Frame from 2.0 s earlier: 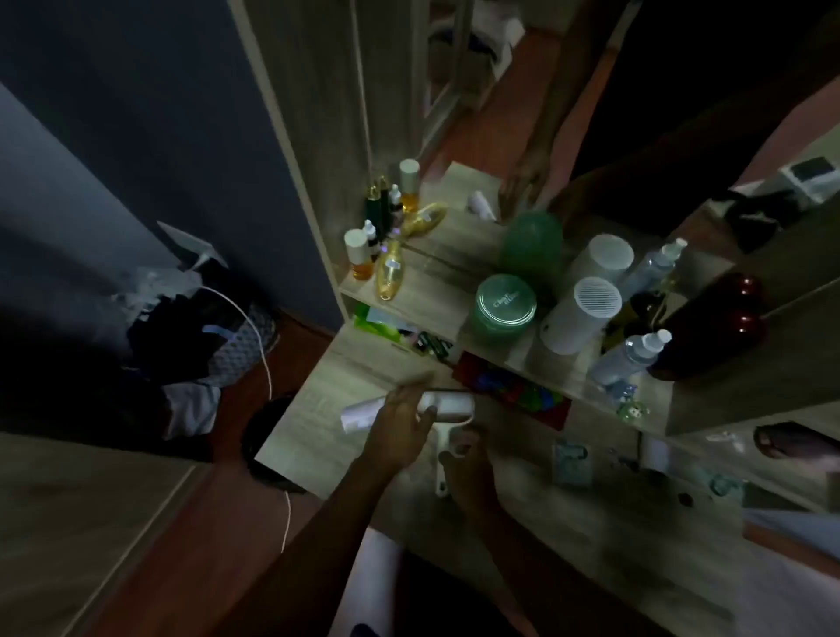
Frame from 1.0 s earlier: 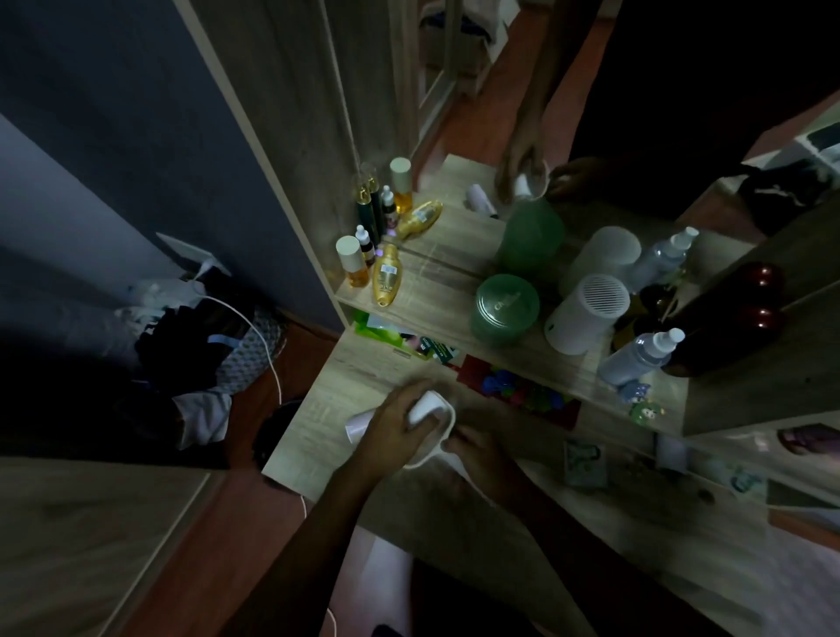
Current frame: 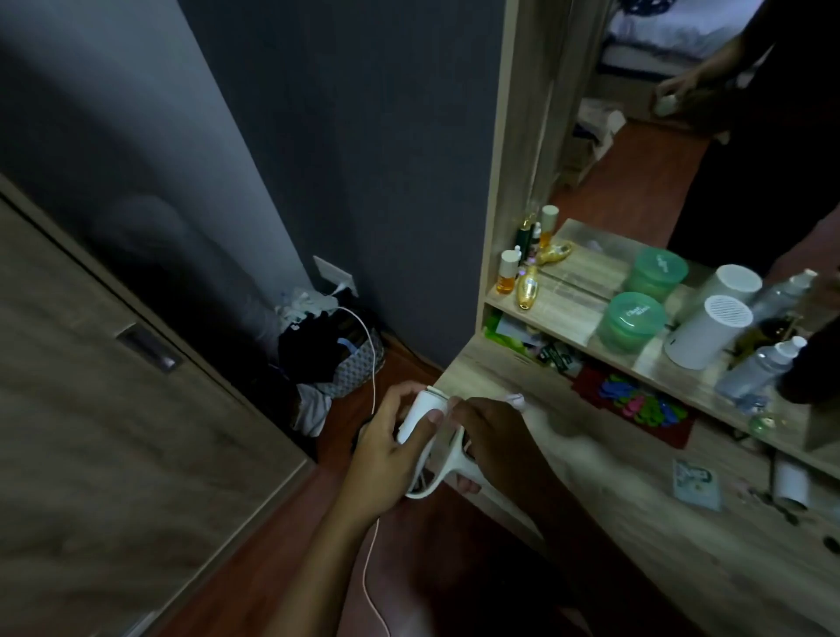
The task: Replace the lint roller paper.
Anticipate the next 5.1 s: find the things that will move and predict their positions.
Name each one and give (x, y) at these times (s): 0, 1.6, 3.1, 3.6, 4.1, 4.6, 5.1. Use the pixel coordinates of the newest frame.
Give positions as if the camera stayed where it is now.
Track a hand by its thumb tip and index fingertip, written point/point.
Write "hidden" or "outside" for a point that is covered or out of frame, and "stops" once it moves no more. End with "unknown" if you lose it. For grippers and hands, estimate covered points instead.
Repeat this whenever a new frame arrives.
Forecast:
white lint roller handle: (455, 461) (608, 375) (680, 342) stops
thin used white lint roll: (420, 418) (525, 357) (554, 393) (546, 396) (534, 387) (540, 361) (548, 359)
white round end cap: (437, 391) (521, 330) (556, 372) (558, 399) (563, 417) stops
left hand: (434, 411)/(433, 392) (523, 336)/(518, 329) (563, 375)/(553, 366) (554, 374)/(544, 372) (534, 366)/(526, 369) (534, 350)/(519, 347) (534, 347)/(522, 344)
right hand: (460, 432)/(451, 408) (572, 363)/(564, 384) (564, 379)/(559, 372) (558, 406)/(559, 404) (562, 413)/(563, 419) (541, 399)/(532, 401) (549, 403)/(548, 392)

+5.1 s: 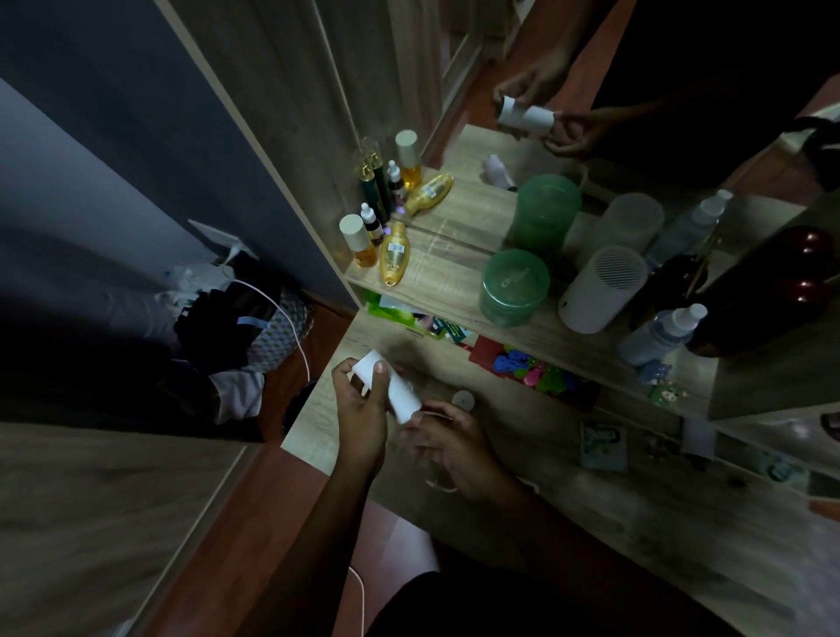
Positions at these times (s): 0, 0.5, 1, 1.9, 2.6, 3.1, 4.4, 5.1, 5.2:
thin used white lint roll: (390, 387) (395, 389) (397, 391) (429, 364) (455, 368) (442, 365) stops
new lint roll refill: (370, 404) (370, 404) (370, 404) (370, 404) (370, 404) (396, 391) (392, 402) (402, 402) (403, 405)
white round end cap: (412, 418) (417, 419) (422, 422) (447, 417) (465, 411) (452, 402) (412, 361) (422, 359) (423, 361)
left hand: (382, 362)/(370, 358) (387, 368)/(373, 363) (389, 367)/(374, 365) (440, 371)/(424, 355) (453, 376)/(467, 347) (406, 412)/(391, 368) (384, 401)/(392, 398) (395, 401)/(402, 398) (398, 402)/(402, 398)
right hand: (415, 423)/(415, 406) (419, 423)/(415, 411) (428, 421)/(419, 411) (443, 416)/(448, 406) (461, 418)/(464, 408) (447, 410)/(452, 401) (423, 370)/(417, 359) (434, 371)/(422, 359) (435, 370)/(424, 363)

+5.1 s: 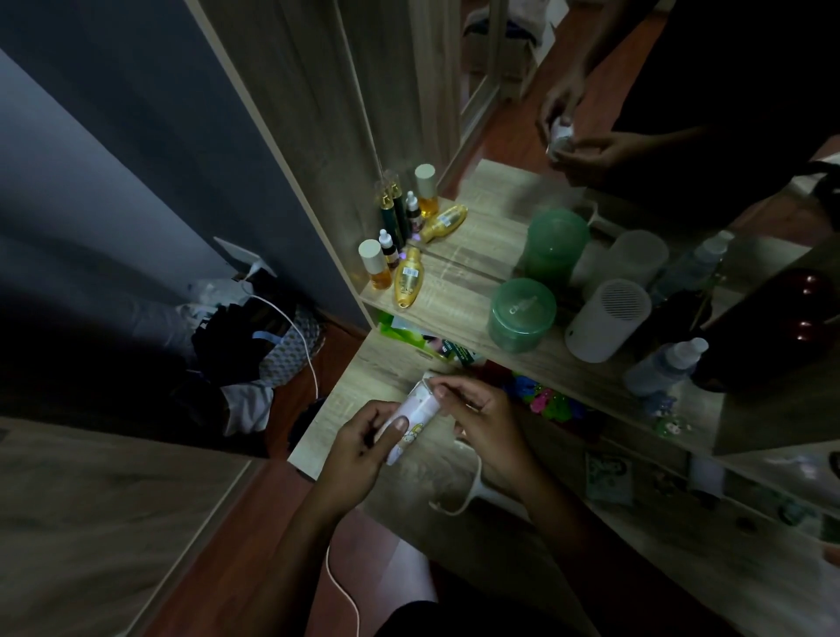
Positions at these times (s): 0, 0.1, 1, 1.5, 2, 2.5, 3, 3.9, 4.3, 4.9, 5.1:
new lint roll refill: (409, 419) (410, 421) (405, 409) (405, 408) (408, 410) (420, 398) (400, 392) (394, 424) (397, 426) (409, 429) (406, 433)
white round end cap: hidden hidden hidden hidden hidden hidden hidden (470, 433) (473, 433) (417, 406) (416, 409)
left hand: (403, 419)/(410, 416) (406, 420)/(409, 417) (405, 414)/(405, 408) (401, 417)/(402, 407) (408, 417)/(407, 412) (426, 432)/(413, 393) (413, 411)/(402, 388) (402, 433)/(393, 409) (405, 434)/(395, 411) (421, 449)/(411, 424) (415, 453)/(404, 426)
right hand: (441, 391)/(431, 380) (443, 390)/(432, 383) (435, 394)/(427, 374) (426, 404)/(424, 376) (431, 409)/(431, 390) (448, 401)/(432, 409) (449, 417)/(443, 425) (468, 445)/(473, 429) (471, 448)/(473, 432) (431, 419)/(424, 395) (428, 424)/(419, 401)

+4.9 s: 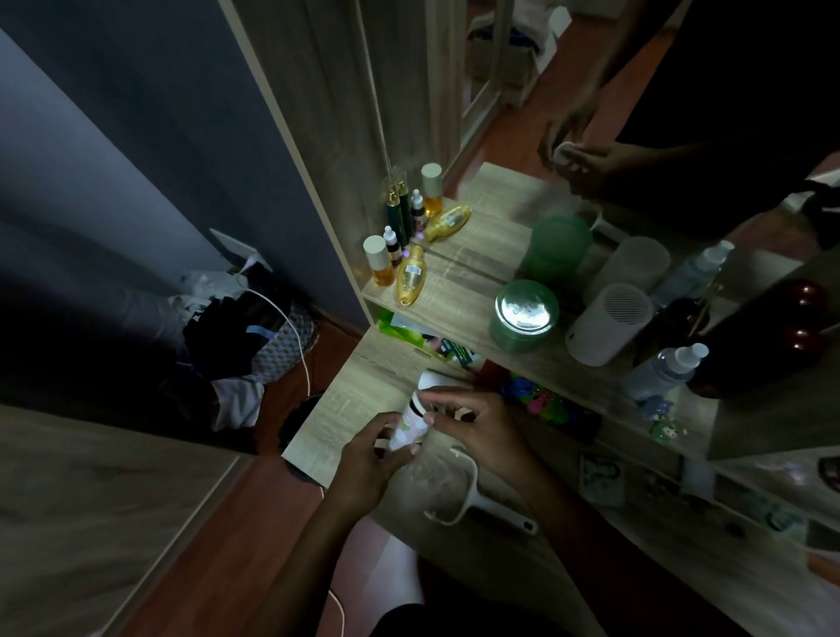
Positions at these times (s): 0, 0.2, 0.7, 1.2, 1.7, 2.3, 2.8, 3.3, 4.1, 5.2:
white lint roller handle: (474, 498) (474, 498) (474, 498) (474, 498) (471, 497) (343, 541) outside outside outside outside
new lint roll refill: (409, 426) (406, 429) (405, 442) (395, 437) (373, 441) (253, 499) (104, 628) outside outside outside
white round end cap: (419, 402) (418, 405) (410, 414) (390, 406) (360, 408) (204, 468) (53, 581) outside outside outside
left hand: (420, 446)/(410, 421) (414, 449)/(404, 422) (403, 436)/(413, 437) (394, 409)/(405, 428) (351, 409)/(376, 420) (201, 471)/(275, 490) (16, 614)/(135, 587) outside outside/(118, 624) outside
right hand: (432, 415)/(425, 391) (428, 420)/(420, 398) (428, 428)/(411, 401) (433, 437)/(436, 407) (461, 482)/(478, 486) (339, 426)/(367, 458) (143, 580)/(211, 595) outside outside (186, 624)/outside

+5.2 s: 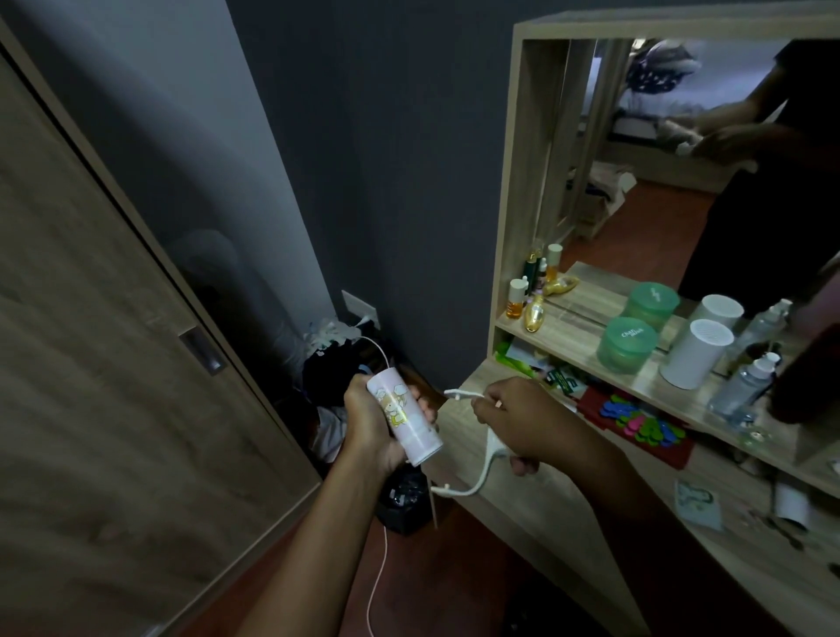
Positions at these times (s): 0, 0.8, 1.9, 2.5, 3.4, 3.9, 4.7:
white lint roller handle: (493, 445) (487, 429) (459, 421) (451, 411) (456, 409) (472, 409) (472, 410)
new lint roll refill: (404, 416) (414, 419) (412, 416) (409, 412) (416, 404) (427, 400) (427, 399)
white round end cap: (382, 376) (398, 375) (410, 362) (411, 353) hidden hidden hidden
white round end cap: (427, 454) (429, 462) (414, 471) (405, 470) (404, 456) (416, 451) (414, 452)
left hand: (385, 373)/(400, 386) (399, 377)/(415, 397) (410, 360)/(433, 389) (381, 325)/(434, 391) (425, 386)/(412, 386) (417, 380)/(443, 396) (417, 378)/(448, 394)
right hand: (481, 394)/(491, 421) (471, 376)/(487, 403) (448, 363)/(460, 396) (439, 355)/(436, 378) (454, 351)/(455, 386) (468, 351)/(469, 389) (470, 344)/(469, 389)

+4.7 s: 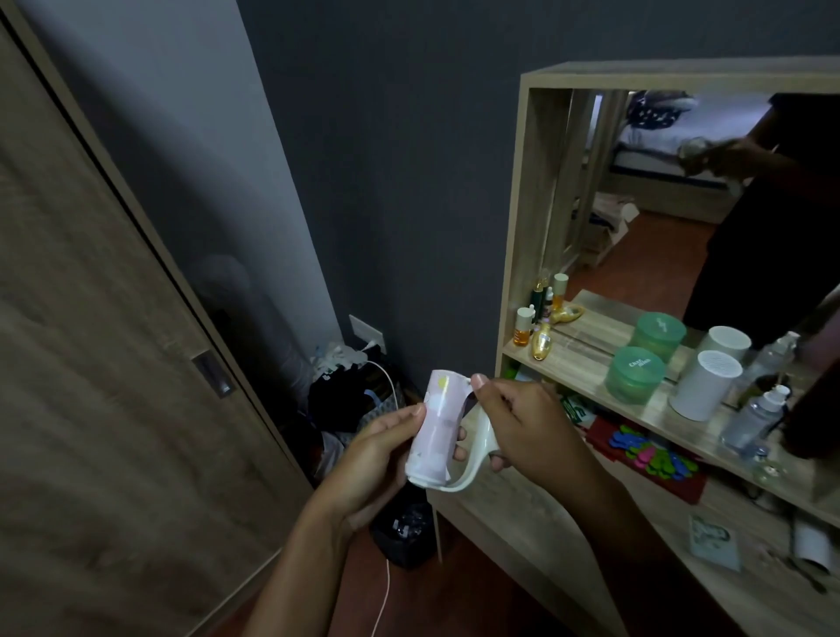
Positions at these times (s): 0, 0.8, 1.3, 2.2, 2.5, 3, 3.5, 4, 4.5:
white lint roller handle: (484, 439) (478, 443) (479, 442) (468, 440) (477, 444) (497, 457) (554, 480) (567, 501) (571, 494)
new lint roll refill: (438, 427) (432, 425) (448, 407) (448, 396) (449, 413) (477, 425) (526, 461) (547, 485) (551, 480)
pink cartoon-printed wrapper: hidden hidden hidden hidden (443, 414) (441, 424) (464, 411) (506, 418) (522, 415)
left hand: (428, 406)/(458, 422) (420, 403)/(451, 411) (448, 424)/(444, 410) (438, 422)/(442, 421) (420, 416)/(424, 419) (396, 410)/(407, 408) (450, 404)/(445, 400) (491, 416)/(492, 412) (512, 416)/(508, 408)
right hand: (481, 373)/(480, 417) (468, 398)/(460, 415) (484, 412)/(471, 418) (471, 409)/(454, 409) (481, 417)/(468, 422) (501, 439)/(490, 441) (532, 493)/(544, 485) (573, 488)/(571, 493) (576, 479)/(572, 479)

